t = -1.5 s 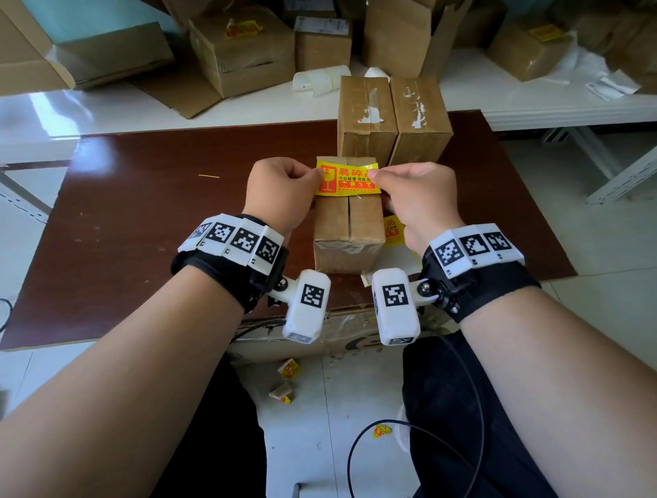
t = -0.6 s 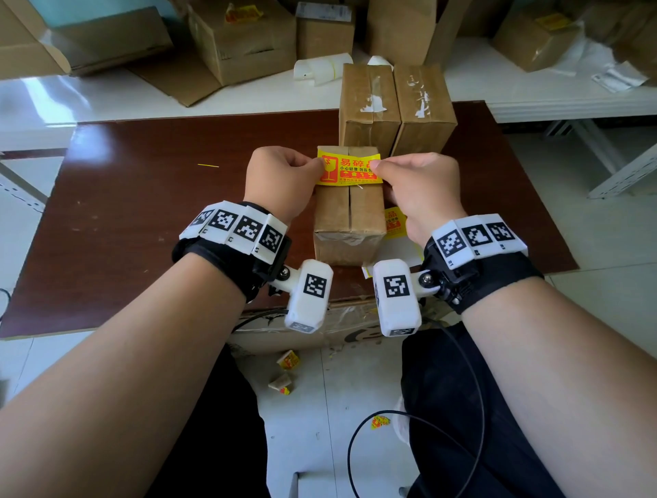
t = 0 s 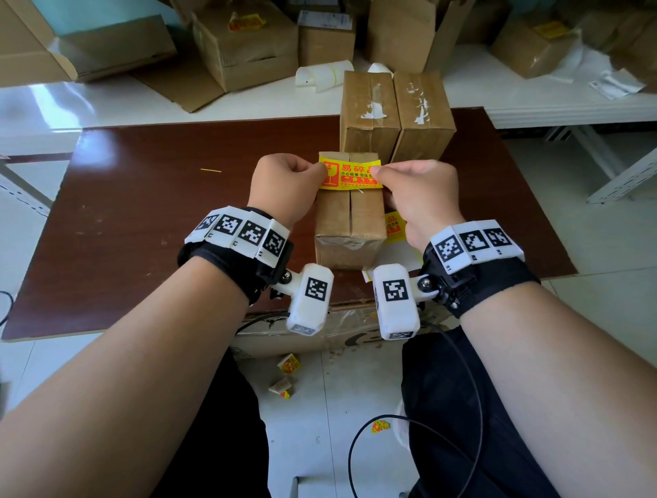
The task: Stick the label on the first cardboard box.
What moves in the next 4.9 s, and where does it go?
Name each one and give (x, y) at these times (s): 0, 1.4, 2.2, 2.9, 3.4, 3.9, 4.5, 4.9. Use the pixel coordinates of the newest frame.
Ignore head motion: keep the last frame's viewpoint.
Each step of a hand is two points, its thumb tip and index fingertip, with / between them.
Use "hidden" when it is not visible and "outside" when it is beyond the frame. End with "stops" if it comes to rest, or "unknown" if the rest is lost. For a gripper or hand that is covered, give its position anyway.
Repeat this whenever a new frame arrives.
left hand: (323, 165)/(320, 183) (320, 164)/(313, 182) (318, 168)/(313, 184) (318, 168)/(311, 185) (318, 169)/(310, 185) (319, 170)/(310, 185) (320, 171)/(315, 184) (327, 161)/(315, 201)
right hand: (371, 169)/(377, 171) (373, 168)/(378, 172) (372, 168)/(378, 172) (372, 168)/(377, 173) (373, 168)/(378, 174) (373, 168)/(377, 175) (376, 167)/(379, 176) (373, 170)/(388, 159)

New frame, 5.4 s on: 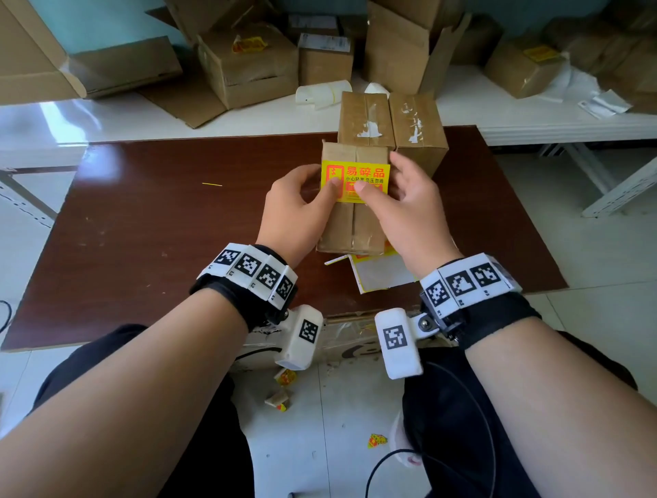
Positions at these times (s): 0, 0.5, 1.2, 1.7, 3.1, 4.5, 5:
yellow fragile label: (355, 182) (346, 185) (337, 187) (327, 186) (338, 168) (337, 176) (340, 175)
small cardboard box: (354, 199) (345, 202) (337, 203) (327, 202) (339, 188) (337, 197) (340, 195)
left hand: (334, 177)/(332, 171) (334, 164)/(328, 159) (316, 155)/(322, 187) (303, 157)/(306, 168) (330, 175)/(331, 167) (312, 172)/(312, 176) (326, 168)/(314, 172)
right hand: (358, 182)/(384, 152) (356, 169)/(378, 146) (377, 159)/(371, 154) (349, 164)/(354, 155) (343, 184)/(374, 142) (348, 188)/(371, 151) (346, 188)/(375, 150)

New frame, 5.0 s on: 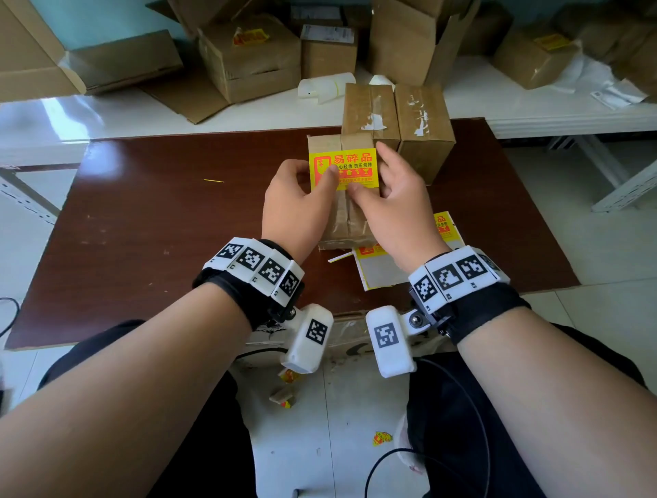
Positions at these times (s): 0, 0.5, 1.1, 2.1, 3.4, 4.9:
left hand: (329, 163)/(317, 167) (326, 163)/(323, 156) (336, 155)/(311, 153) (331, 158)/(321, 160) (331, 158)/(309, 151) (320, 167)/(316, 156)
right hand: (349, 184)/(380, 144) (354, 177)/(388, 142) (347, 161)/(375, 126) (360, 157)/(370, 144) (362, 153)/(371, 144) (353, 177)/(368, 147)

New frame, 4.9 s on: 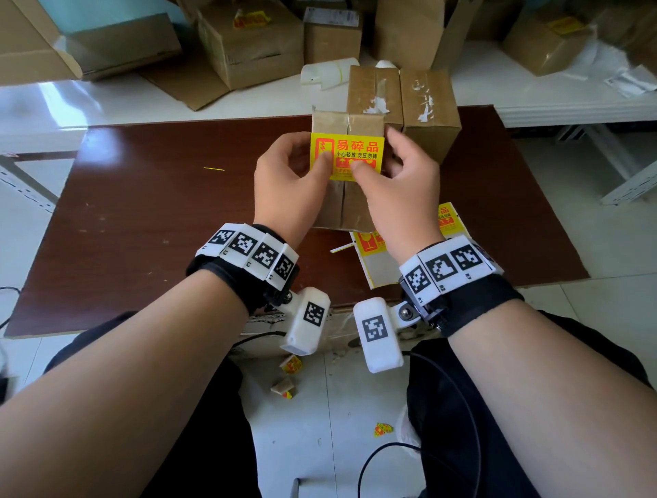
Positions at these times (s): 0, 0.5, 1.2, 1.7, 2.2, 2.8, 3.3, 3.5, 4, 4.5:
left hand: (323, 153)/(319, 142) (326, 154)/(321, 140) (314, 158)/(319, 136) (313, 157)/(317, 136) (315, 152)/(319, 136) (332, 170)/(326, 138) (334, 148)/(325, 143) (336, 149)/(322, 145) (307, 134)/(314, 162) (308, 132)/(315, 158)
right hand: (357, 164)/(373, 132) (351, 160)/(377, 129) (354, 174)/(373, 130) (349, 164)/(362, 129) (359, 173)/(369, 130) (372, 159)/(368, 127) (354, 156)/(406, 117) (352, 152)/(384, 122) (345, 148)/(377, 131) (361, 138)/(380, 132)

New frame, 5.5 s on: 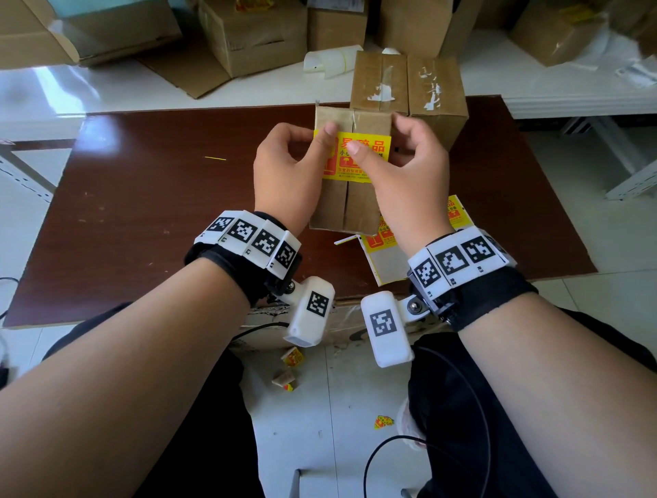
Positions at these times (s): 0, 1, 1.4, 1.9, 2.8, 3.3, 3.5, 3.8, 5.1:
left hand: (333, 123)/(320, 147) (336, 132)/(325, 140) (350, 140)/(320, 139) (349, 158)/(330, 134) (336, 136)/(330, 136) (337, 136)/(320, 141) (321, 136)/(322, 143) (336, 136)/(321, 141) (318, 132)/(317, 141)
right hand: (351, 141)/(380, 120) (384, 125)/(384, 119) (389, 138)/(389, 115) (362, 141)/(392, 128) (367, 141)/(388, 129) (384, 133)/(385, 127) (355, 138)/(382, 127) (386, 133)/(386, 126) (354, 136)/(379, 125)

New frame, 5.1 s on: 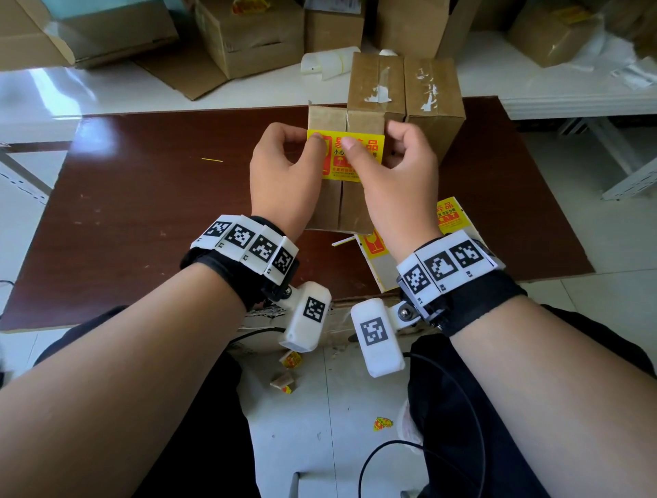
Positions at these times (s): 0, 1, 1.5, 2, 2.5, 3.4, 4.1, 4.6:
left hand: (315, 134)/(314, 142) (322, 133)/(313, 142) (319, 134)/(313, 143) (319, 133)/(313, 141) (327, 131)/(313, 143) (310, 119)/(310, 148) (315, 131)/(312, 148) (313, 129)/(313, 148)
right hand: (350, 137)/(376, 126) (351, 140)/(374, 130) (366, 129)/(376, 126) (388, 134)/(381, 124) (353, 141)/(378, 130) (370, 132)/(375, 132) (350, 136)/(376, 134) (353, 137)/(376, 135)

